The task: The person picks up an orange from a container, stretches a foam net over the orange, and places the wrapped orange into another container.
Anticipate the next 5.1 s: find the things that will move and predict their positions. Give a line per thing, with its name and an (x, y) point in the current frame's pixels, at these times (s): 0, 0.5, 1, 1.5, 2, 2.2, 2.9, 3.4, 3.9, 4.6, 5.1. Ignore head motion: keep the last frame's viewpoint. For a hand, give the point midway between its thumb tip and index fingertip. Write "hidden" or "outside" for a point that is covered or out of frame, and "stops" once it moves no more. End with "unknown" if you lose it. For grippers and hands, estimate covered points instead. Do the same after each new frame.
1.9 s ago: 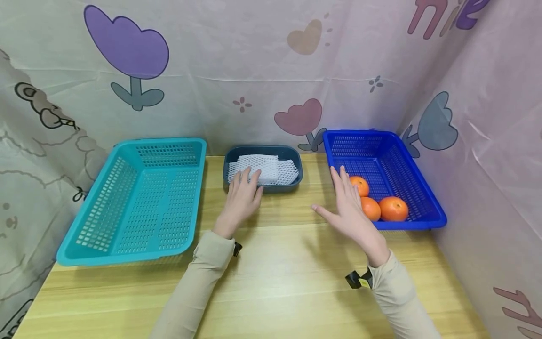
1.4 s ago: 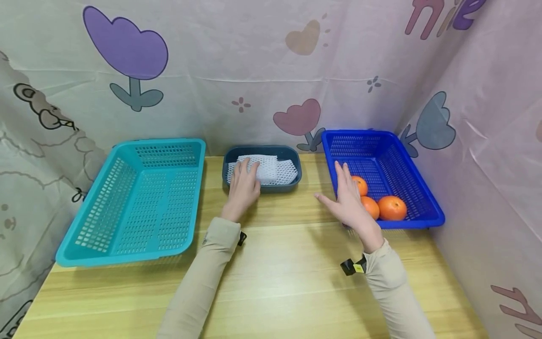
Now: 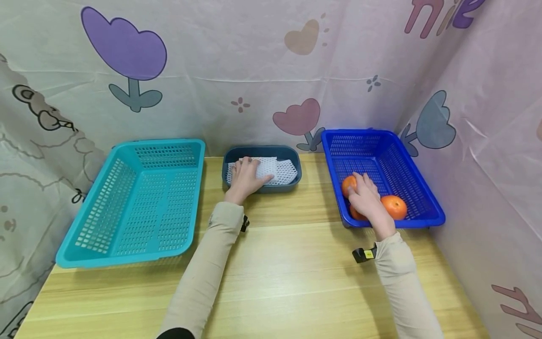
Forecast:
orange: (351, 186) (352, 186) (351, 185) (354, 183) (361, 171) (363, 167) (332, 163) (297, 177) (272, 208) (267, 224) (265, 227)
left hand: (261, 168) (284, 155) (344, 160) (350, 179) (357, 173) (359, 168) (333, 163) (296, 178) (267, 208) (263, 225) (261, 230)
right hand: (349, 180) (347, 183) (346, 182) (351, 182) (356, 170) (359, 165) (329, 158) (292, 175) (267, 204) (265, 224) (262, 229)

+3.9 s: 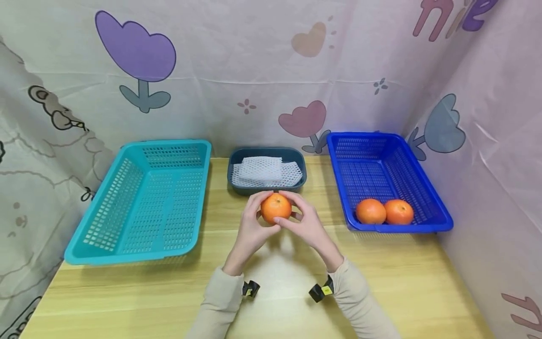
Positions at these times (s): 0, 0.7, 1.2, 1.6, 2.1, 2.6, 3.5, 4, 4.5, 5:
orange: (276, 209) (271, 225) (269, 228) stops
white foam net sleeve: (262, 169) (262, 169) (262, 169) (262, 169) (262, 169) (258, 169) (257, 141) (256, 146) (249, 188) (264, 212)
left hand: (271, 210) (267, 227) (265, 232) (265, 231) (265, 231) (265, 231) (265, 231) (248, 206) (236, 194) (253, 208)
right hand: (272, 206) (269, 225) (266, 230) (270, 214) (262, 168) (263, 169) (268, 144) (270, 156) (264, 191) (262, 217)

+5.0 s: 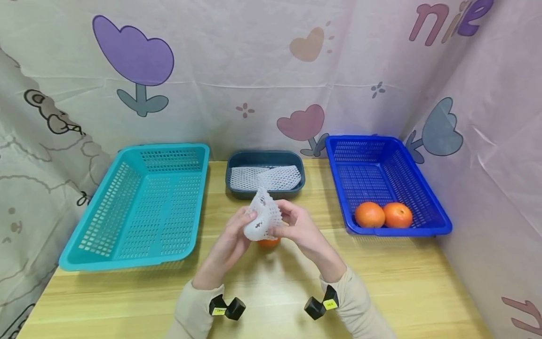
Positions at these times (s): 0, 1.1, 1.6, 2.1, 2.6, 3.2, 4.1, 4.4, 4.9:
white foam net sleeve: (263, 216) (271, 232) (265, 230) (266, 228) (266, 231) (267, 234) stops
left hand: (252, 211) (259, 229) (242, 209) (241, 208) (245, 216) (247, 224) (245, 220) (251, 219) (265, 232)
right hand: (261, 220) (280, 204) (271, 218) (281, 211) (278, 217) (278, 221) stops

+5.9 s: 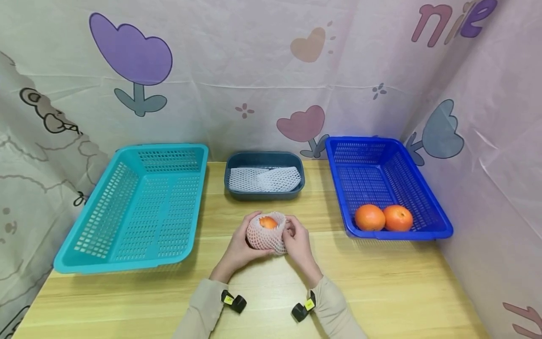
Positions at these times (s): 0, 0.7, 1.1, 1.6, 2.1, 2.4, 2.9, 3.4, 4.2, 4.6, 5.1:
left hand: (262, 234) (262, 235) (246, 217) (253, 222) (255, 227) (255, 223) (256, 230) (251, 231) (250, 228) (252, 226) (257, 230)
right hand: (276, 226) (269, 231) (274, 228) (276, 225) (278, 222) (274, 224) (272, 224) (274, 236) (273, 228) (268, 236) (268, 231)

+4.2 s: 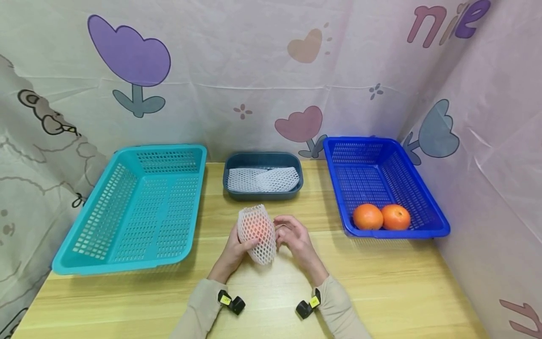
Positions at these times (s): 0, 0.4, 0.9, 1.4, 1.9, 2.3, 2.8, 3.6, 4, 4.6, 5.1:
orange: (256, 231) (257, 232) (260, 235) (264, 238) (268, 227) (266, 224) (270, 214) (266, 196) stops
white foam net sleeve: (257, 234) (258, 236) (260, 241) (263, 243) (269, 227) (266, 224) (272, 215) (268, 197) stops
left hand: (249, 228) (251, 226) (256, 230) (255, 226) (255, 226) (258, 223) (266, 221) (256, 193) stops
right hand: (272, 228) (267, 236) (267, 231) (267, 231) (274, 225) (271, 223) (272, 205) (270, 195) stops

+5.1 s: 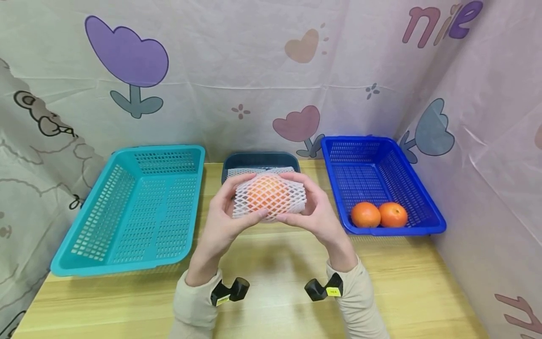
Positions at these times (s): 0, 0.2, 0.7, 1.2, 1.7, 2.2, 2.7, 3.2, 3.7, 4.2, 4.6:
orange: (268, 196) (270, 196) (270, 197) (268, 197) (269, 197) (272, 198) (272, 198) (270, 200) (273, 203) (276, 202) (280, 188)
white foam net sleeve: (269, 196) (270, 196) (271, 198) (270, 197) (271, 197) (274, 198) (274, 198) (272, 200) (275, 203) (277, 202) (281, 187)
left hand: (255, 195) (255, 196) (257, 199) (256, 195) (256, 201) (260, 206) (256, 195) (257, 199) (259, 210) (256, 204) (261, 196)
right hand: (273, 195) (277, 190) (274, 194) (275, 197) (282, 191) (278, 195) (281, 198) (278, 204) (283, 193) (281, 197) (289, 189)

